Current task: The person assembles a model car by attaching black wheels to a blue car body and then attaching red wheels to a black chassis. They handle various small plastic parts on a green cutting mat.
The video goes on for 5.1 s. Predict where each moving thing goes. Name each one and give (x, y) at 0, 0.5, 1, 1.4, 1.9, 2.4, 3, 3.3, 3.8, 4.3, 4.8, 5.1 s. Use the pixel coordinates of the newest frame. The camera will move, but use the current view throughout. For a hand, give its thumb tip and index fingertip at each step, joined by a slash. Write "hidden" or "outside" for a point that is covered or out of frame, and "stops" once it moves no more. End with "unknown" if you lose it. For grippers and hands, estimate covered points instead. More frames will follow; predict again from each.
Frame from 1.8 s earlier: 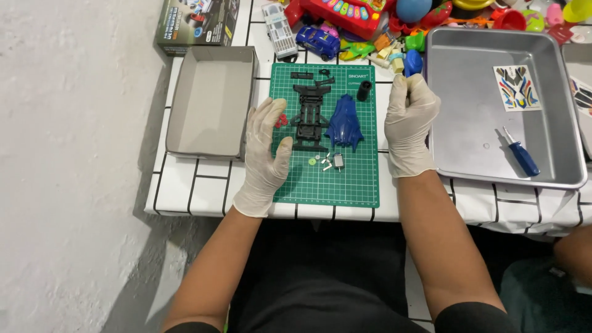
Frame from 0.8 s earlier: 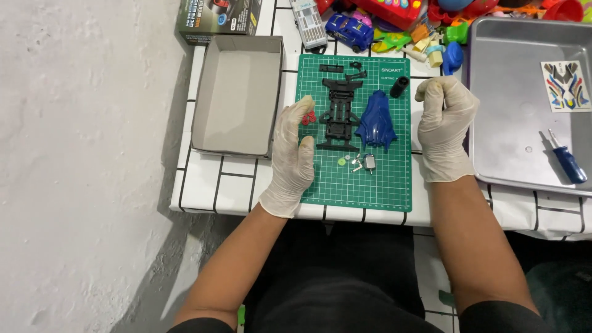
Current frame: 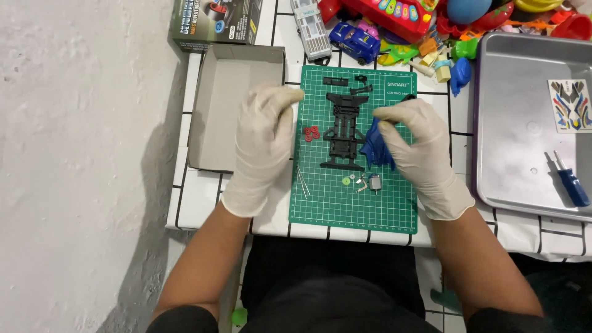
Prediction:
small red roller wheel: hidden hidden hidden (342, 107) (360, 103) (359, 106) (369, 94) stops
left hand: (286, 106)/(302, 96) (304, 83)/(308, 65) (313, 82)/(319, 62) (331, 88)/(337, 73) (356, 109)/(357, 109) (353, 109)/(353, 113) (354, 136)/(347, 93) (354, 137)/(347, 96) (354, 138)/(347, 97) stops
right hand: (376, 119)/(373, 111) (313, 130)/(312, 121) (312, 120)/(313, 111) (347, 110)/(344, 102) (356, 111)/(359, 96) (353, 113)/(357, 97) (371, 99)/(371, 90) (367, 98)/(368, 88) (367, 100)/(367, 90) (368, 101)/(369, 93) (374, 106)/(381, 90) (372, 105)/(374, 93)

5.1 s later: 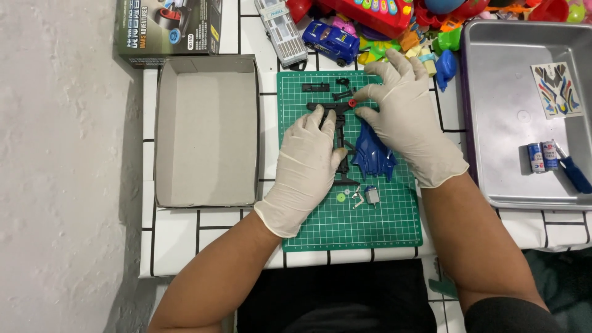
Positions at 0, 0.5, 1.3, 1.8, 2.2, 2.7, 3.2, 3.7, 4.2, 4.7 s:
left hand: (343, 151)/(331, 112) (344, 149)/(331, 108) (260, 83)/(256, 62) (269, 87)/(266, 66) (342, 124)/(348, 118) (349, 127)/(348, 124) (353, 131)/(350, 130) (351, 134)/(351, 130) (349, 133)/(350, 127) (338, 136)/(310, 129)
right hand: (358, 112)/(358, 99) (385, 74)/(390, 67) (298, 164)/(295, 159) (298, 162)/(299, 157) (351, 122)/(351, 117) (345, 125)/(348, 117) (344, 132)/(346, 119) (344, 135)/(349, 122) (345, 130)/(347, 123) (373, 93)/(378, 95)

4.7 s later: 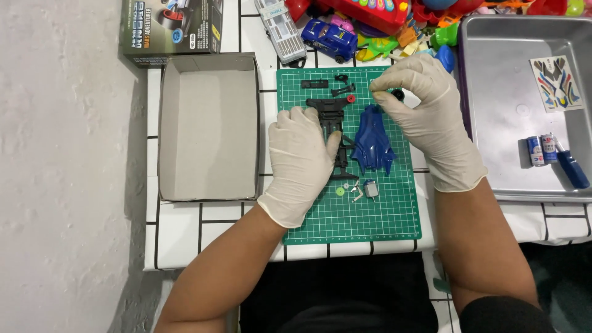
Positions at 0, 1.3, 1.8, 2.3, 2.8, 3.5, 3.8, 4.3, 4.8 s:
black plastic car chassis: (334, 137) (338, 125) (344, 133) (347, 132) (347, 131) (346, 127) (346, 127) (346, 124) (343, 122)
small red roller wheel: (351, 99) (371, 77) (375, 80) (377, 81) (378, 81) (378, 81) (377, 81) (377, 80) (373, 77)
left hand: (337, 131)/(310, 125) (328, 109)/(318, 108) (334, 118)/(328, 98) (338, 124)/(331, 104) (338, 125)/(335, 105) (345, 127)/(339, 103) (345, 126)/(342, 104) (347, 129)/(342, 105) (338, 123)/(333, 102)
right hand: (370, 88)/(375, 89) (391, 74)/(395, 76) (387, 79)/(389, 79) (387, 76)/(386, 79) (389, 73)/(385, 79) (387, 73)/(386, 78) (387, 74)/(387, 77) (385, 76)/(387, 75) (383, 74)/(392, 73)

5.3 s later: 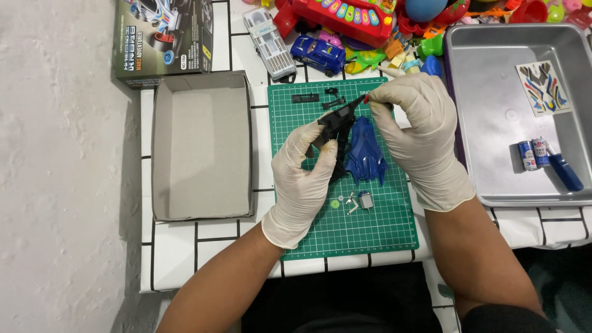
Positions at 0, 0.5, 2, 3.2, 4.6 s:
black plastic car chassis: (338, 140) (340, 140) (265, 118) (337, 169) (322, 151)
small red roller wheel: (366, 97) (367, 98) (272, 48) hidden (358, 109)
small red roller wheel: hidden hidden hidden (342, 119) (360, 109)
left hand: (333, 142)/(326, 125) (339, 140)/(335, 124) (249, 107)/(241, 96) (351, 148)/(353, 135) (324, 129)/(324, 114)
right hand: (378, 90)/(376, 96) (373, 94)/(373, 99) (320, 138)/(319, 131) (339, 121)/(343, 105) (346, 111)/(357, 99)

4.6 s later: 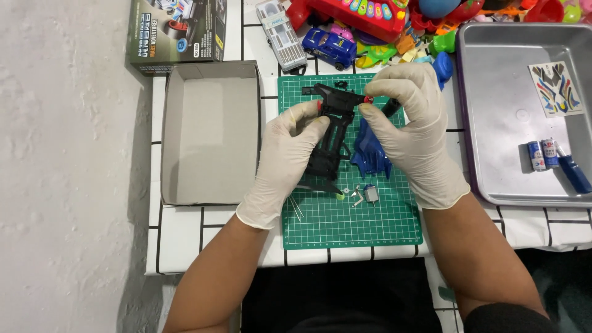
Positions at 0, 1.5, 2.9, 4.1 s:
black plastic car chassis: (329, 141) (242, 119) (332, 229) (336, 254)
small red roller wheel: (366, 100) hidden (375, 192) (384, 228)
small red roller wheel: (369, 98) hidden (382, 197) (342, 197)
left hand: (332, 118)/(332, 104) (208, 91)/(206, 74) (331, 205)/(334, 182) (339, 232)/(345, 209)
right hand: (355, 100)/(366, 88) (282, 225)/(266, 228) (382, 204)/(378, 187) (351, 211)/(341, 191)

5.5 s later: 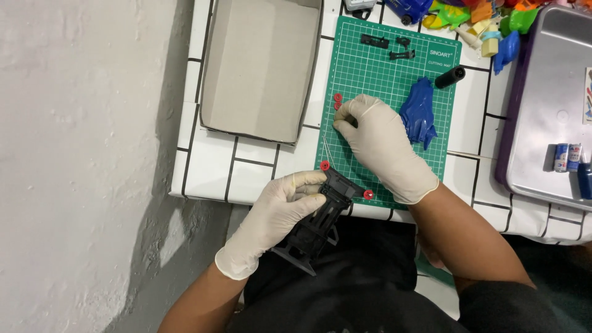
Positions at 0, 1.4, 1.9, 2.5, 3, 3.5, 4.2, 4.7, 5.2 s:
black plastic car chassis: (319, 219) (323, 222) (342, 223) (361, 233) (360, 231) (354, 229) stops
small red roller wheel: (368, 194) (373, 197) (390, 199) (405, 209) (404, 208) hidden hidden hidden hidden
small red roller wheel: (325, 166) (330, 168) (348, 169) (371, 181) (372, 181) (367, 179) (367, 175) (363, 176) (359, 174)
tiny silver screw: (369, 194) (374, 198) (391, 199) hidden hidden hidden hidden hidden hidden
left hand: (323, 199)/(328, 180) (327, 202)/(332, 182) (350, 203)/(354, 169) (370, 216)/(377, 182) (370, 213)/(376, 177) (371, 209)/(375, 172) (364, 208)/(366, 172) (364, 207)/(368, 172) (361, 204)/(363, 171)
right hand: (340, 125)/(339, 121) (351, 130)/(348, 126) (367, 146)/(364, 142) (377, 175)/(375, 173) (374, 173)/(374, 171) (372, 174)/(372, 171) (371, 178)/(370, 168) (367, 174)/(371, 171) (361, 175)/(369, 172)

